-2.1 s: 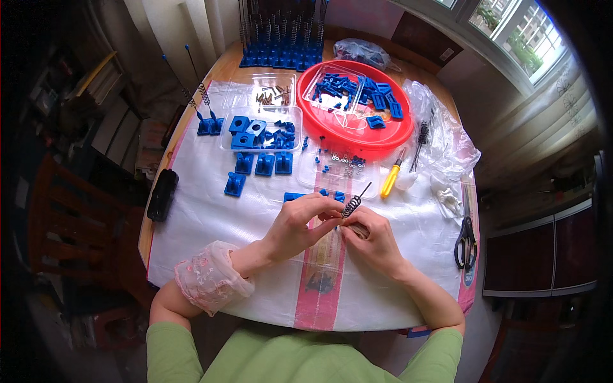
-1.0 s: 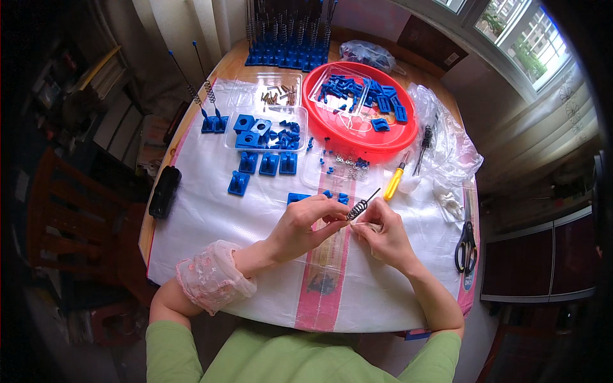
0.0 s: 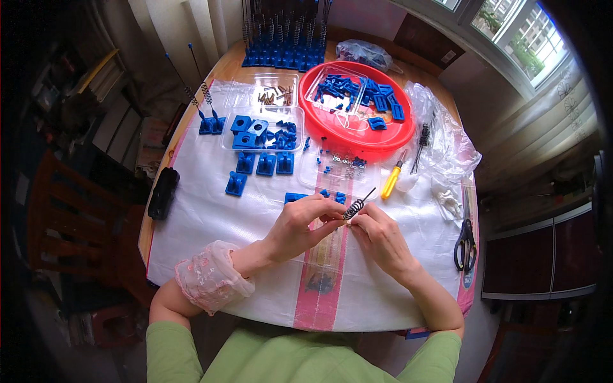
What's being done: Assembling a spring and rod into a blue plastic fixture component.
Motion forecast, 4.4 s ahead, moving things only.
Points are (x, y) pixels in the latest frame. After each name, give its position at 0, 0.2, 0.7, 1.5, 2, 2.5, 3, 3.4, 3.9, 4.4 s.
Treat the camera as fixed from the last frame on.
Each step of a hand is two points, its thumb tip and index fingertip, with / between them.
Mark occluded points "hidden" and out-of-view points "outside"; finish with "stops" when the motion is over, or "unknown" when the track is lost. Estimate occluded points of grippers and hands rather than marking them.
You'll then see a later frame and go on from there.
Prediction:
small beige cloth rag: (351, 225) (350, 224) (350, 230) (349, 234) (349, 236) (352, 251) (346, 239) (346, 232) (348, 238) (350, 243)
right hand: (354, 229)/(356, 223) (353, 227)/(357, 222) (359, 233)/(355, 230) (355, 234)/(357, 228) (351, 235)/(349, 227) (349, 239)/(350, 233) (347, 242)/(351, 240) (348, 233)/(351, 225) (344, 235)/(347, 229) (340, 239)/(347, 235)

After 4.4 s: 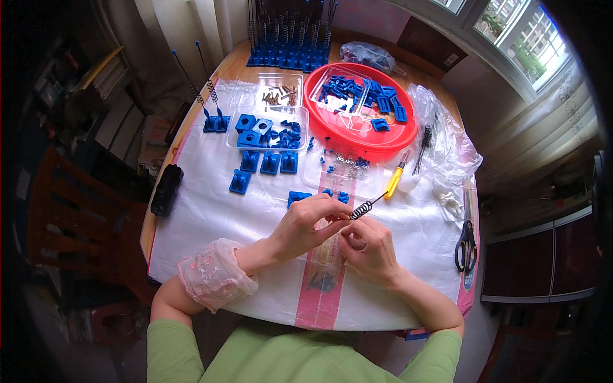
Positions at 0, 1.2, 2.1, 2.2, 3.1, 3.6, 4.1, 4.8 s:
right hand: (343, 238)/(349, 234) (347, 231)/(343, 220) (346, 229)/(353, 228) (346, 228)/(353, 227) (344, 229)/(352, 227) (341, 235)/(348, 232) (344, 232)/(349, 230) (347, 226)/(354, 225)

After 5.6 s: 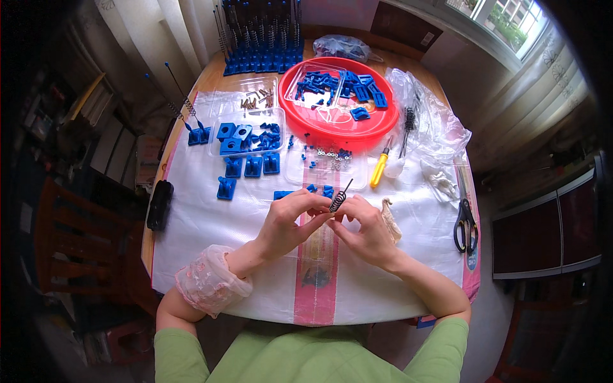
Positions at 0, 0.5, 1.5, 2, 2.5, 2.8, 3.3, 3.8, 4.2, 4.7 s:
black coiled spring rod with blue tip: (338, 201) (401, 191) (395, 230) (398, 220) (398, 223) (398, 224) (398, 225) stops
right hand: (334, 223)/(334, 216) (353, 205)/(353, 202) (342, 221)/(347, 223) (344, 216)/(345, 219) (342, 218)/(346, 220) stops

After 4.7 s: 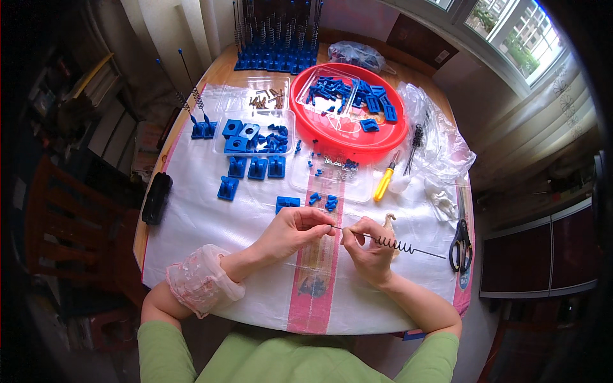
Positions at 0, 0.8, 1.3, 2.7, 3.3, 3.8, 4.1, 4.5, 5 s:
black coiled spring rod with blue tip: (395, 244) (396, 243) (396, 243) (386, 255) (379, 260) stops

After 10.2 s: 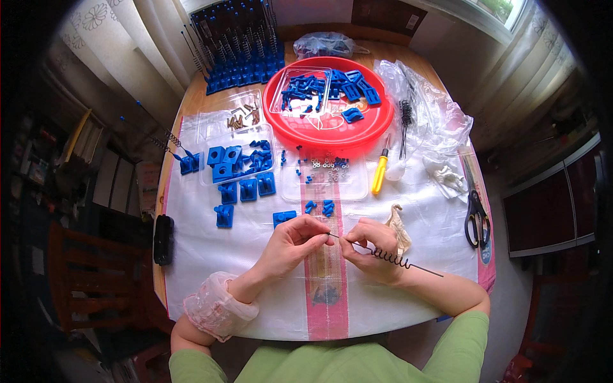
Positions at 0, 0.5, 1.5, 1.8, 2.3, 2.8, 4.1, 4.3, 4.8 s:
black coiled spring rod with blue tip: (391, 258) (391, 258) (389, 256) (388, 254) (388, 254) (389, 255) (400, 234) stops

